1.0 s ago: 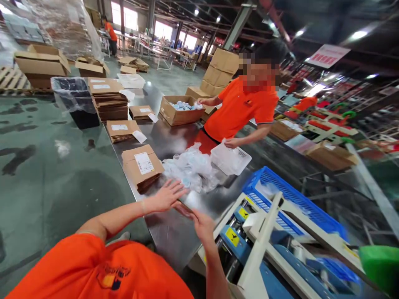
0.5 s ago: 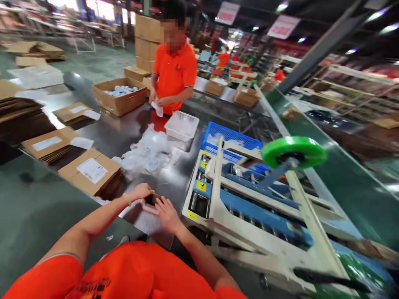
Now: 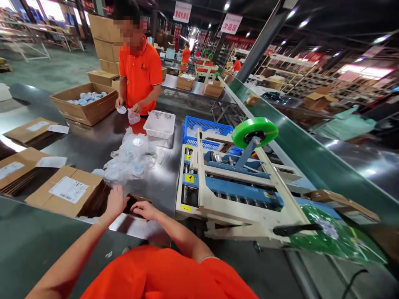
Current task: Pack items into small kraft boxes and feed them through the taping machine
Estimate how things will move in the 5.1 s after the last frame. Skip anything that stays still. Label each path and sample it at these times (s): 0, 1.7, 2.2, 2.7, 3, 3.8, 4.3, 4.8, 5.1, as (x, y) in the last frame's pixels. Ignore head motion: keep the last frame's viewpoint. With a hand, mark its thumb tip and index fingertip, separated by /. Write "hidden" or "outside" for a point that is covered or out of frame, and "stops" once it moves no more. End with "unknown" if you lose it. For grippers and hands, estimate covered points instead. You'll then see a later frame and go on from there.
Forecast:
small kraft box with label: (133, 204) (130, 203) (148, 200) (148, 198) (153, 198) (151, 198) (158, 184) (190, 166) hidden
pale blue item in white wrap: (138, 169) (142, 163) (158, 187) hidden hidden (151, 195) hidden hidden hidden
left hand: (129, 197)/(128, 192) (124, 210)/(122, 193) (153, 203)/(150, 189) (153, 202)/(152, 200) (155, 203)/(155, 196) (147, 197)/(149, 192) (158, 191)/(150, 179) (195, 173)/(191, 159) (111, 191)/(99, 182)

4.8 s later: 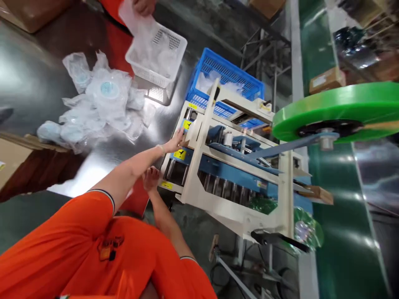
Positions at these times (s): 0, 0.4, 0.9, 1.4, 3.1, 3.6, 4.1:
small kraft box with label: (11, 162) (11, 162) outside (120, 171) (104, 166) (106, 169) (106, 168)
pale blue item in white wrap: hidden hidden hidden hidden (123, 131) (122, 120) (120, 142)
left hand: (189, 149)/(189, 128) (58, 170)/(33, 157) (22, 189)/outside (106, 171)/(107, 169) (101, 176)/(87, 162) (105, 180)/(95, 161) (105, 179)/(96, 160)
right hand: (144, 173)/(146, 169) (118, 155)/(115, 150) (38, 141)/(38, 128) (129, 168)/(126, 165) (104, 170)/(109, 159) (119, 131)/(122, 122) (137, 151)/(131, 139)

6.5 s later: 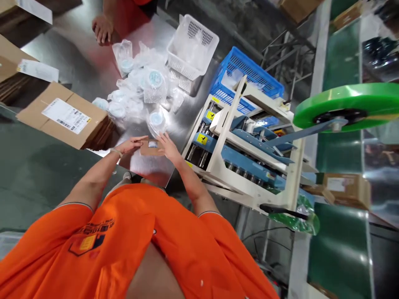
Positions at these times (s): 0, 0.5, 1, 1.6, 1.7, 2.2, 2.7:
small kraft box with label: (152, 148) (173, 132) (214, 122) hidden hidden hidden hidden
small kraft box with label: (62, 115) (62, 115) (62, 115) (70, 121) (67, 121) (146, 154) (142, 158)
left hand: (148, 145)/(149, 139) (170, 140)/(165, 127) (208, 136)/(213, 119) (77, 137)/(58, 134) (79, 136)/(60, 133) (142, 147)/(143, 142) (153, 141)/(147, 148)
right hand: (159, 149)/(157, 138) (167, 153)/(172, 150) unknown

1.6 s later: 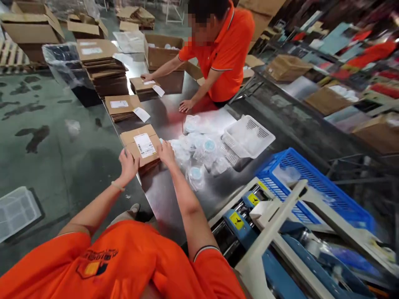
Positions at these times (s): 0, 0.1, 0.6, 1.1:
small kraft box with label: (142, 145) (141, 144) (177, 199) (170, 200)
left hand: (137, 155)/(129, 147) (139, 156)/(130, 147) (175, 189)/(177, 186) (186, 189)/(177, 193)
right hand: (159, 146)/(160, 142) (156, 144)/(157, 142) (189, 199)/(186, 201) (170, 213)/(168, 204)

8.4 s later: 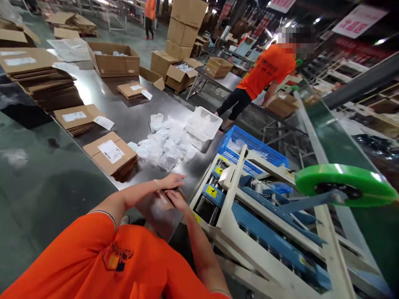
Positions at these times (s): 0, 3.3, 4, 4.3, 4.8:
small kraft box with label: (167, 198) (164, 187) (193, 173) (219, 182) hidden
left hand: (182, 183)/(185, 176) (165, 189)/(163, 183) (190, 178)/(189, 168) (222, 196)/(224, 177) (107, 165)/(98, 159)
right hand: (166, 193)/(162, 196) (170, 192)/(171, 184) (174, 194)/(179, 191) (176, 199)/(178, 195) (142, 157)/(141, 151)

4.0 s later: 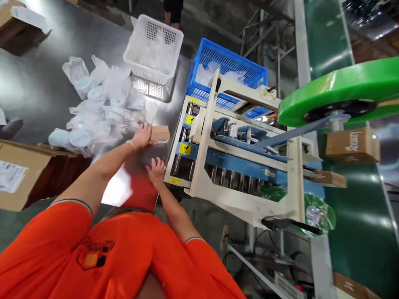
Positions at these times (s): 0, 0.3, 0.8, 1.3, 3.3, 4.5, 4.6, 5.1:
small kraft box with label: (160, 134) (189, 133) hidden hidden hidden hidden hidden hidden
small kraft box with label: (19, 173) (19, 173) (19, 173) (83, 153) (106, 171) (129, 170) (130, 171) (128, 174)
left hand: (156, 143)/(151, 131) (194, 148)/(194, 126) (17, 194)/outside (66, 190)/(47, 181) (109, 182)/(93, 166) (131, 182)/(130, 175) (131, 182)/(131, 175) (118, 179)/(118, 171)
right hand: (146, 167)/(151, 160) (150, 169)/(152, 164) (70, 153)/(65, 145) (108, 156)/(107, 151) (112, 158)/(113, 155) (120, 172)/(121, 172) (134, 166)/(132, 167) (135, 179)/(137, 179)

